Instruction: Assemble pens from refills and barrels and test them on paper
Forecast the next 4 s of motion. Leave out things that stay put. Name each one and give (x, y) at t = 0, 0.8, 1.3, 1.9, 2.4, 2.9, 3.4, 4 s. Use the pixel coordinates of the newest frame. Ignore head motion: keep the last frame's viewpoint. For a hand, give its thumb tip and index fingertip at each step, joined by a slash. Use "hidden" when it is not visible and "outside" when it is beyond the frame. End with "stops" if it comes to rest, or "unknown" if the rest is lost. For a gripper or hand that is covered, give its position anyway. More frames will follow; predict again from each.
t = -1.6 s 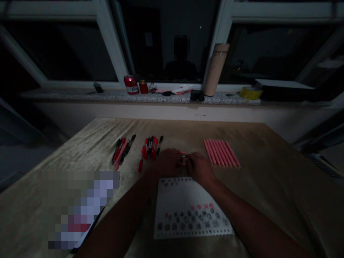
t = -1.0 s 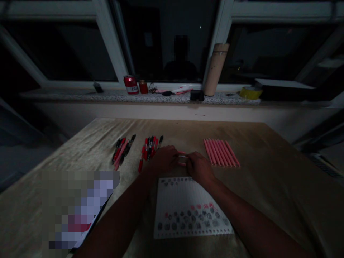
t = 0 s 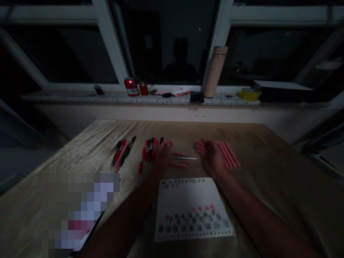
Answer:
red click pen: (142, 163) (142, 163) (137, 161) stops
left hand: (168, 145)/(172, 144) (168, 143)/(173, 143) (173, 152)/(174, 148) (175, 161)/(173, 163) (177, 161)/(175, 163) (177, 160)/(176, 161) (181, 159)/(182, 156) (181, 157)/(183, 156)
right hand: (211, 140)/(203, 141) (200, 142)/(196, 142) (191, 153)/(190, 149) (187, 162)/(185, 162) (185, 165)/(183, 164) (186, 164)/(185, 164) (188, 160)/(186, 159) (188, 159)/(185, 159)

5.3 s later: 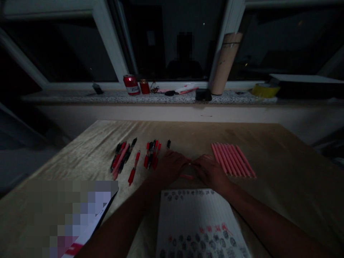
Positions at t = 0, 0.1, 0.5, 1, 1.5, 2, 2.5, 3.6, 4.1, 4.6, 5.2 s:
left hand: (189, 168)/(190, 164) (190, 172)/(190, 164) (193, 178)/(192, 167) (184, 161)/(185, 160) (185, 163)/(187, 160) (189, 168)/(192, 165) (191, 176)/(191, 163) (190, 170)/(191, 163) (190, 172)/(192, 163) (191, 175)/(192, 166) (192, 176)/(191, 172)

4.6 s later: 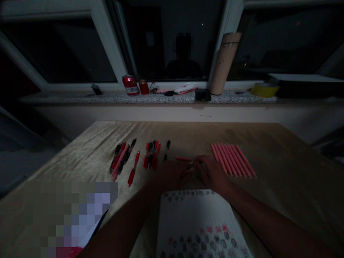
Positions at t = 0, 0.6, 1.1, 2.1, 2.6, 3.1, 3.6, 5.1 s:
left hand: (191, 175)/(192, 166) (192, 176)/(191, 172) (194, 175)/(187, 174) (190, 172)/(183, 173) (191, 172)/(183, 172) (190, 172)/(190, 161) (191, 171)/(189, 167) (188, 168)/(191, 162)

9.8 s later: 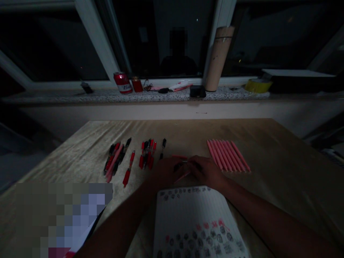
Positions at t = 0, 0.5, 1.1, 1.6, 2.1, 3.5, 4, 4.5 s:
pink pen barrel: (183, 176) (183, 176) (183, 176) (183, 176) (179, 180) (195, 151) (187, 157) (186, 158)
left hand: (187, 168)/(188, 165) (190, 170)/(192, 164) (189, 169)/(188, 165) (190, 172)/(191, 168) (181, 160)/(184, 158) (180, 159)/(181, 158) (184, 163)/(186, 159) (184, 162)/(186, 159)
right hand: (190, 166)/(186, 165) (190, 165)/(185, 162) (188, 166)/(187, 168) (189, 166)/(192, 174) (183, 181)/(181, 180) (197, 153)/(202, 143) (196, 153)/(200, 148) (195, 154)/(198, 152)

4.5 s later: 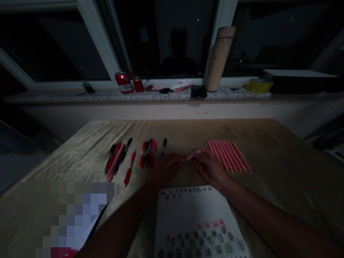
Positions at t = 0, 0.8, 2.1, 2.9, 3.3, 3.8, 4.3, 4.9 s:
pink pen barrel: (187, 158) (183, 163) (175, 159) (174, 164) (174, 164) (175, 160) (181, 161) (181, 164)
white pen refill: (187, 162) (187, 162) (187, 162) (183, 162) (183, 163) (184, 161) (197, 147) (203, 159)
left hand: (185, 162)/(187, 159) (183, 163)/(189, 159) (174, 153)/(177, 157) (176, 154)/(176, 159) (177, 154)/(177, 160) (179, 156)/(179, 160) (186, 162)/(188, 159) (188, 164)/(191, 163)
right hand: (196, 154)/(199, 152) (187, 170)/(187, 172) (188, 167)/(187, 153) (191, 164)/(191, 164) (193, 164)/(191, 165) (192, 165)/(185, 160) (198, 158)/(193, 150) (195, 163)/(189, 158)

